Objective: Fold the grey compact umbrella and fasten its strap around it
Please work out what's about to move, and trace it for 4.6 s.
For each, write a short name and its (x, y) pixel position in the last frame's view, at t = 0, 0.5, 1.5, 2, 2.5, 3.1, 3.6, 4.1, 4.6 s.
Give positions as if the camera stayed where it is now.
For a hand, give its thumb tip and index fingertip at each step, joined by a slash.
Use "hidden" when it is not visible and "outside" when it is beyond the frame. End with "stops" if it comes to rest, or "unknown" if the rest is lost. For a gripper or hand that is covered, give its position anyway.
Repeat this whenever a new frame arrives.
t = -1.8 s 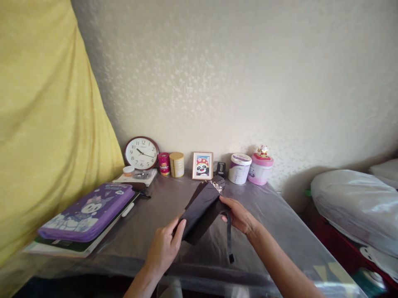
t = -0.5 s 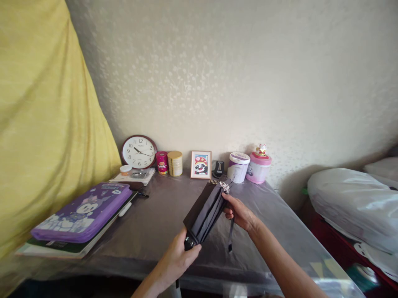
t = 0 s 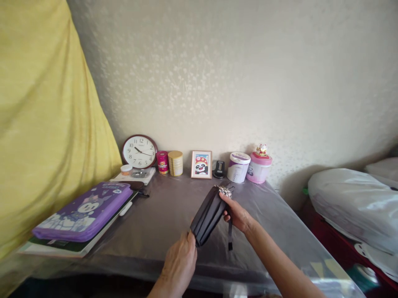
grey compact umbrella: (209, 216) (211, 220) (202, 239) (196, 241) (192, 237) (185, 232) (185, 237) stops
left hand: (190, 247)/(194, 235) (207, 253)/(208, 245) (194, 220)/(214, 242) (202, 232)/(204, 246) (198, 230)/(198, 239) (190, 220)/(190, 213) (198, 226)/(195, 212) (198, 226)/(193, 216) (199, 226)/(198, 210)

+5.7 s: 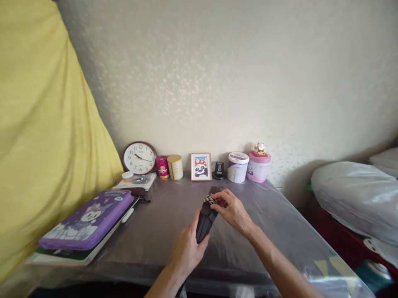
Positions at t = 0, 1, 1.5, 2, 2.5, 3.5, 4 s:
grey compact umbrella: (203, 226) (227, 228) (222, 235) (223, 227) (228, 225) (211, 212) (210, 210)
left hand: (205, 233)/(199, 210) (229, 240)/(229, 218) (226, 233)/(229, 239) (231, 236)/(225, 226) (231, 239)/(217, 220) (209, 229)/(204, 209) (205, 229)/(202, 207)
right hand: (212, 205)/(212, 201) (243, 199)/(240, 196) (240, 189)/(240, 193) (227, 192)/(227, 196) (238, 185)/(234, 192) (222, 193)/(225, 199) (222, 193)/(225, 199)

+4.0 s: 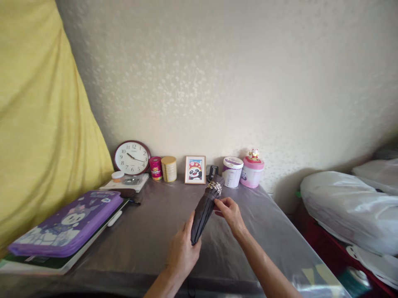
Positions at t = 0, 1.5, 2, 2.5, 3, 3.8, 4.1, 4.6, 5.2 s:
grey compact umbrella: (202, 215) (209, 218) (200, 206) (185, 203) (192, 208) (197, 213) (201, 215) (200, 216) (201, 212)
left hand: (196, 236)/(194, 212) (205, 240)/(201, 227) (174, 230)/(178, 204) (169, 224)/(166, 205) (180, 220)/(173, 203) (190, 222)/(183, 208) (193, 226)/(185, 212) (189, 221)/(186, 215) (186, 220)/(184, 213)
right hand: (215, 199)/(218, 205) (220, 195)/(216, 199) (234, 201)/(233, 201) (239, 209)/(235, 210) (224, 209)/(225, 213) (214, 215)/(211, 221) (212, 214)/(212, 215) (223, 205)/(220, 211) (230, 199)/(227, 201)

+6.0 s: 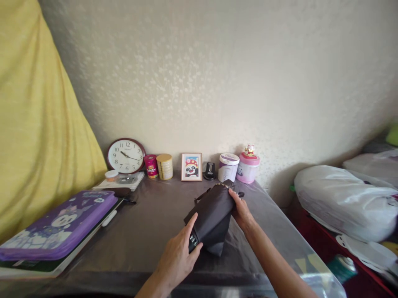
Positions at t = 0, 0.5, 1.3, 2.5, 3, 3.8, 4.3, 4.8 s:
grey compact umbrella: (210, 217) (207, 212) (203, 214) (196, 211) (197, 218) (207, 237) (207, 243) (201, 236)
left hand: (198, 242)/(196, 213) (194, 244)/(190, 211) (186, 239)/(194, 210) (182, 221)/(176, 207) (186, 221)/(182, 212) (182, 228)/(182, 211) (182, 226)/(175, 208) unknown
right hand: (229, 190)/(226, 193) (228, 189)/(221, 189) (221, 189)/(218, 189) (227, 202)/(232, 208) (230, 199)/(228, 192) (211, 187)/(210, 186) (215, 207)/(204, 200) (218, 215)/(204, 206)

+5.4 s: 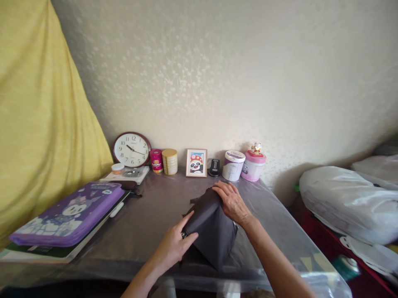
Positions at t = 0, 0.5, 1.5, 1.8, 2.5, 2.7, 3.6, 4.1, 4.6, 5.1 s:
grey compact umbrella: (207, 221) (201, 207) (204, 207) (207, 214) (210, 219) (211, 222) (206, 225) (199, 209) stops
left hand: (196, 232)/(194, 211) (188, 219)/(185, 207) (189, 217)/(187, 207) (192, 218)/(196, 214) (199, 226)/(198, 242) (196, 224)/(196, 240) (194, 229)/(197, 214) (186, 218)/(183, 204) (182, 215)/(181, 202) (181, 214)/(180, 202)
right hand: (226, 200)/(214, 189) (230, 214)/(228, 211) (236, 191)/(236, 190) (231, 181)/(232, 179) (215, 181)/(212, 180) (220, 188)/(213, 180) (226, 207)/(216, 201) (232, 197)/(231, 196) (225, 218)/(222, 212) (231, 200)/(229, 199)

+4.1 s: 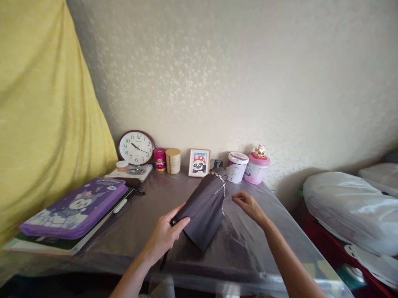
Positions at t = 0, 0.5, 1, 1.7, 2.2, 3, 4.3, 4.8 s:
grey compact umbrella: (201, 209) (200, 207) (201, 206) (212, 211) (209, 217) (204, 224) (204, 207) (201, 208)
left hand: (188, 217)/(186, 203) (185, 214)/(184, 201) (184, 213)/(183, 201) (193, 219)/(195, 245) (199, 222)/(196, 238) (192, 222)/(188, 202) (188, 220)/(189, 209) (185, 217)/(185, 210)
right hand: (234, 199)/(234, 197) (227, 219)/(224, 213) (234, 202)/(231, 201) (227, 181)/(226, 180) (226, 192)/(216, 185) (226, 212)/(218, 208) (231, 217)/(228, 211) (229, 213)/(227, 212)

